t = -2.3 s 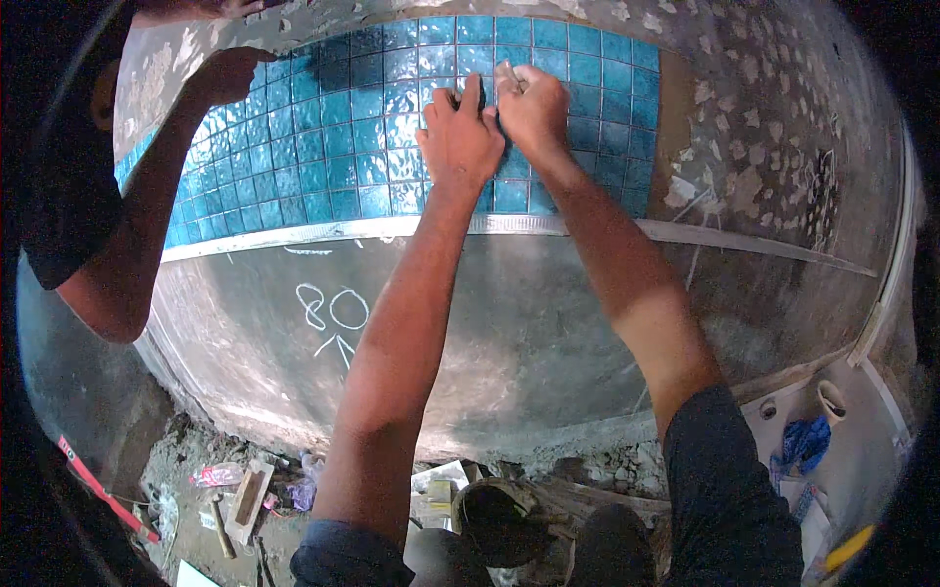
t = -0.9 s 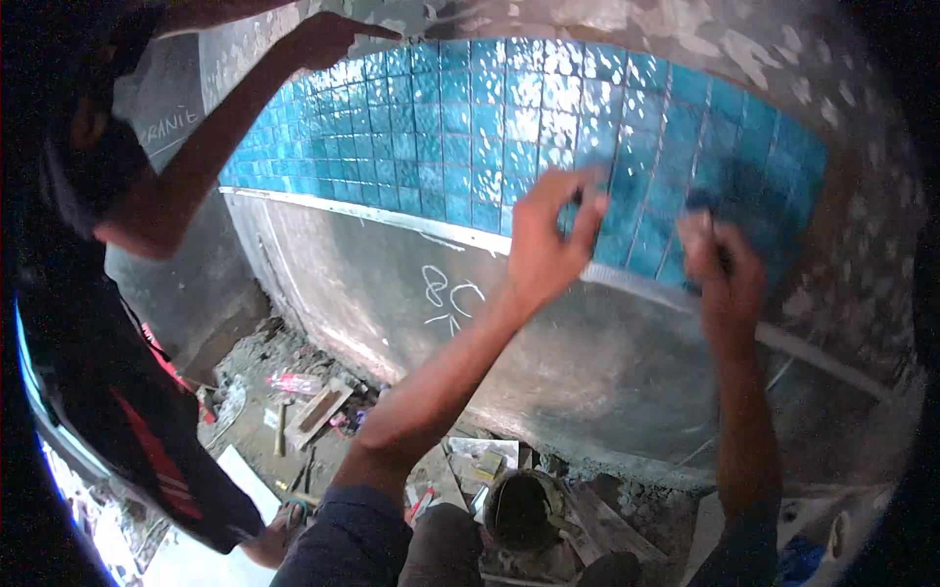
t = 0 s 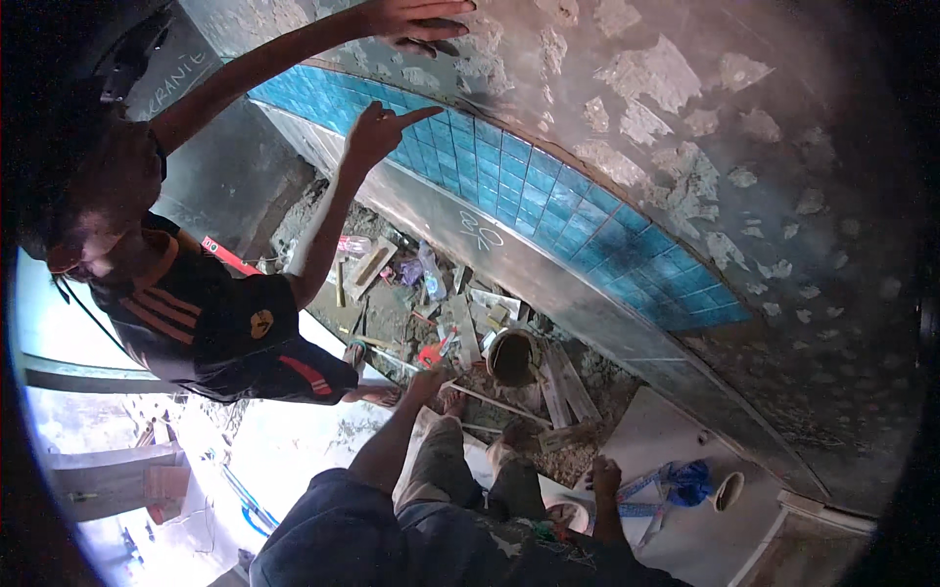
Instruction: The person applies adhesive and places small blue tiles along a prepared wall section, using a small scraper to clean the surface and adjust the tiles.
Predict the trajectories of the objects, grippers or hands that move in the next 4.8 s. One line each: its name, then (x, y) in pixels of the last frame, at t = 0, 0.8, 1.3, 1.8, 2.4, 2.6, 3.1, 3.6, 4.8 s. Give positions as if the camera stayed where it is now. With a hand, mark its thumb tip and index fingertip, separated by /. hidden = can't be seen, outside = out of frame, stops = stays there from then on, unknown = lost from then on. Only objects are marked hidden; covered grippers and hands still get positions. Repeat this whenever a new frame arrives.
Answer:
small flat metal scraper: (592, 477) (585, 505) (574, 458) (553, 379) (510, 232) (566, 293) (587, 357) (673, 283) (667, 267)
left hand: (442, 379)/(438, 380) (513, 295)/(501, 278) (497, 152)/(487, 132) (446, 430)/(441, 430) (367, 429)/(367, 429) (376, 412)/(373, 413) (563, 235)/(560, 226) (420, 404)/(417, 404) (371, 419)/(371, 416)
right hand: (600, 456)/(596, 465) (590, 486)/(591, 492) (594, 493)/(598, 497) (548, 370)/(551, 364) (530, 214)/(525, 217) (574, 288)/(577, 288) (593, 350)/(594, 349) (671, 285)/(676, 288) (662, 266)/(665, 268)

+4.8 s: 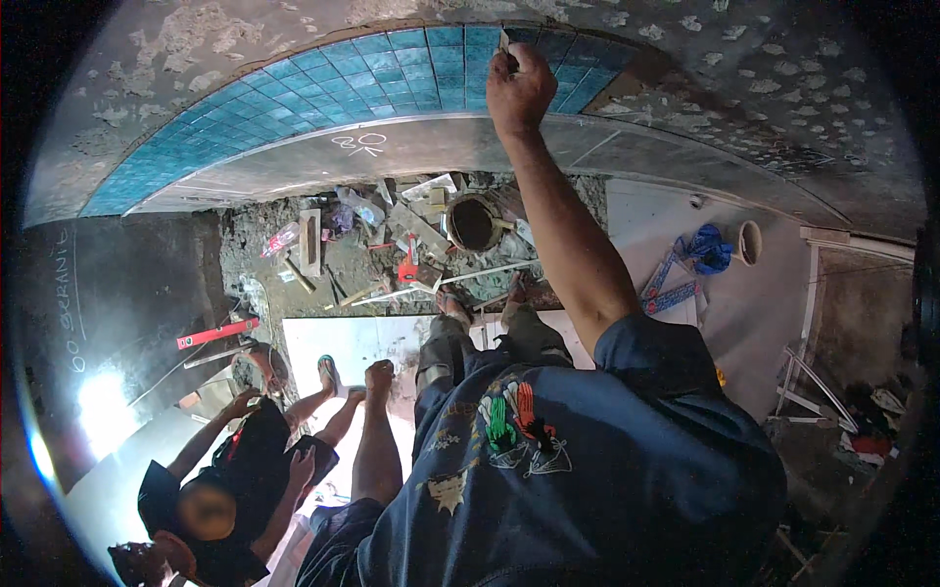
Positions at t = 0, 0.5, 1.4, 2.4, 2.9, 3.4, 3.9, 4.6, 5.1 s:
small flat metal scraper: (507, 50) (505, 51) (536, 84) (600, 297) (590, 261) (578, 232) (598, 281) (576, 259) (539, 347)
left hand: (393, 364)/(392, 361) (396, 337)/(398, 336) (401, 328)/(398, 322) (424, 30)/(424, 44) (390, 41)/(377, 42) (398, 34)/(394, 28) (447, 315)/(440, 318) (397, 276)/(397, 275) (347, 325)/(347, 324)
right hand: (501, 52)/(506, 53) (498, 54)/(504, 53) (533, 89)/(539, 88) (596, 294)/(602, 297) (585, 262)/(592, 262) (574, 230)/(584, 227) (587, 291)/(590, 294) (559, 261)/(562, 263) (531, 343)/(540, 351)

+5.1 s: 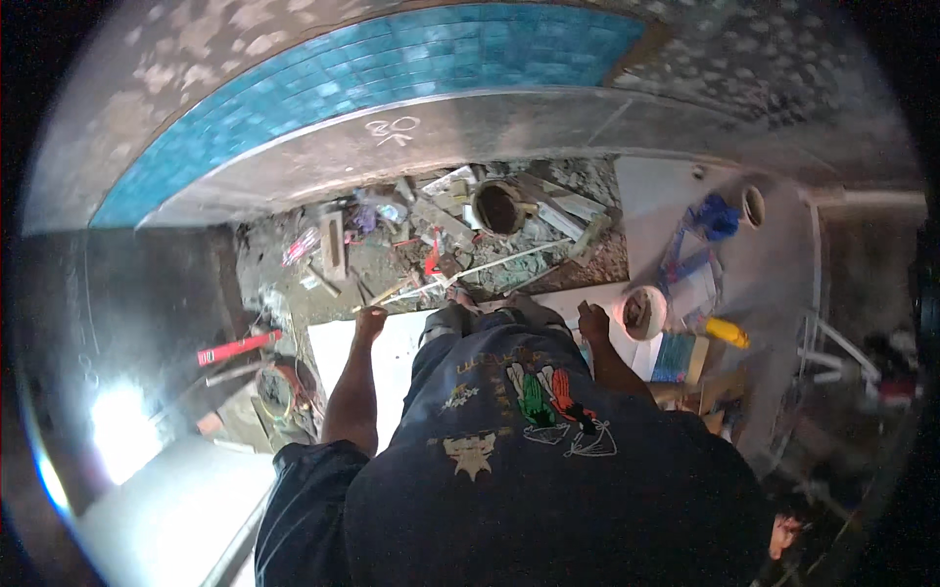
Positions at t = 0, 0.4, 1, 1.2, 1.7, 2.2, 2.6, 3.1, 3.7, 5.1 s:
small flat metal scraper: (583, 308) (586, 258) (556, 263) (554, 181) (548, 59) (522, 35) (516, 35) (514, 30) (521, 25) (519, 23)
left hand: (386, 311)/(385, 311) (435, 332)/(435, 345) (413, 276)/(404, 280) (420, 154)/(414, 147) (477, 43)/(456, 17) (488, 30)/(463, 14) (485, 28)/(461, 12) (483, 27)/(460, 10) (483, 25)/(459, 9) (484, 26)/(471, 11)
right hand: (575, 305)/(584, 313) (576, 267)/(581, 259) (545, 260)/(552, 260) (551, 181)/(556, 174) (541, 63)/(546, 63) (514, 38)/(522, 32) (511, 37)/(518, 32) (510, 33)/(514, 29) (517, 30)/(521, 27) (517, 23)/(514, 21)

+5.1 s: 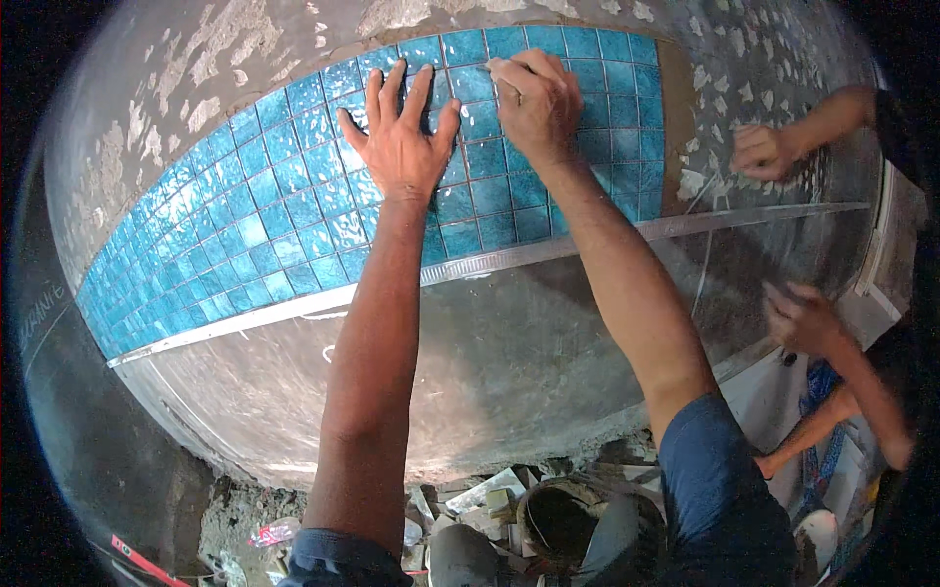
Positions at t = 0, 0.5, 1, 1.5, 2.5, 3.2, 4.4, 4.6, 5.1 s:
small flat metal scraper: (501, 73) (495, 71) (493, 67) (490, 63) (490, 65) (497, 48) (489, 56) (491, 50) (485, 46)
right hand: (500, 78)/(492, 67) (490, 68)/(486, 60) (488, 65)/(486, 57) (488, 65)/(488, 56) (487, 67)/(484, 61) (491, 45)/(500, 49) (483, 57)/(492, 60) (485, 52)/(492, 57) (484, 48)/(492, 57)

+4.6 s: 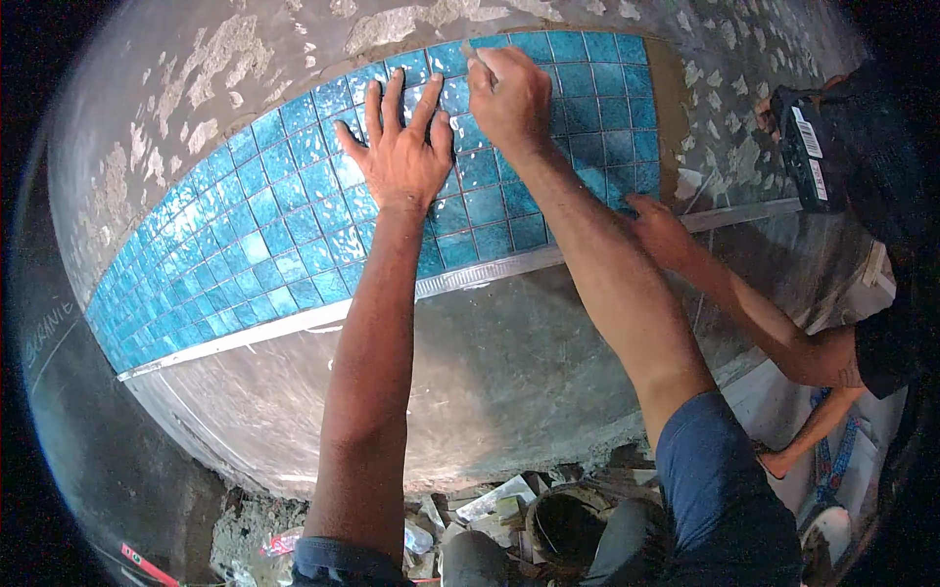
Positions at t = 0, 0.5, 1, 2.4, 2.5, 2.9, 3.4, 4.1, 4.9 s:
small flat metal scraper: (477, 60) (472, 56) (494, 65) hidden hidden (475, 37) (451, 41) (512, 26) (534, 356)
right hand: (472, 63)/(479, 67) (471, 58)/(479, 67) (493, 68)/(496, 72) (506, 106)/(512, 91) (488, 49)/(491, 31) (478, 56)/(468, 36) (456, 61)/(437, 39) (500, 56)/(502, 29) (534, 378)/(530, 354)

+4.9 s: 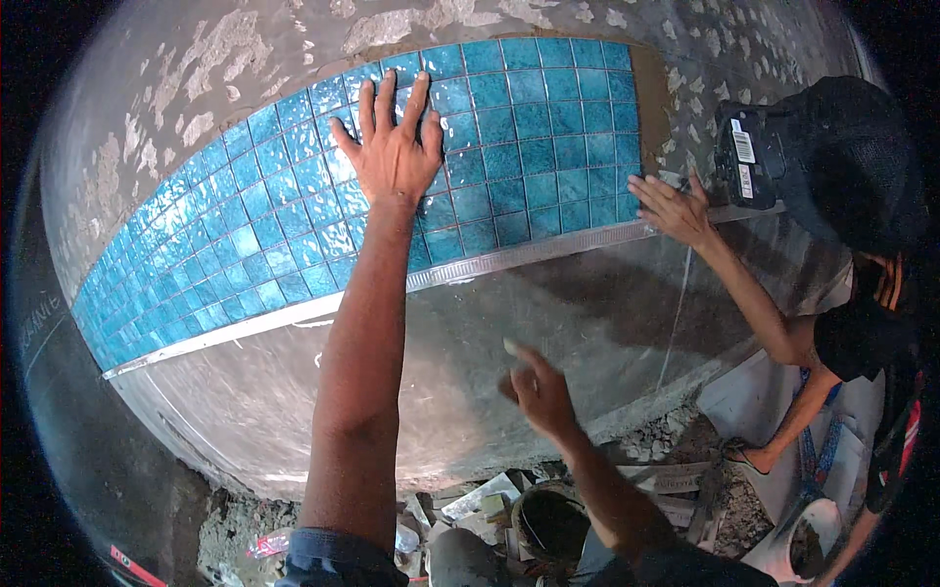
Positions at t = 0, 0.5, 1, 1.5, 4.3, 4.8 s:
small flat metal scraper: (515, 351) (567, 503) (576, 518) (560, 523) hidden (566, 527)
left hand: (434, 114)/(425, 77) (434, 184)/(404, 141) (498, 490)/(499, 481) (491, 520)/(493, 510) (507, 522)/(504, 511) (511, 521)/(513, 513)
right hand: (516, 372)/(511, 349) (562, 508)/(560, 495) (575, 515)/(571, 509) (555, 523)/(556, 510) unknown

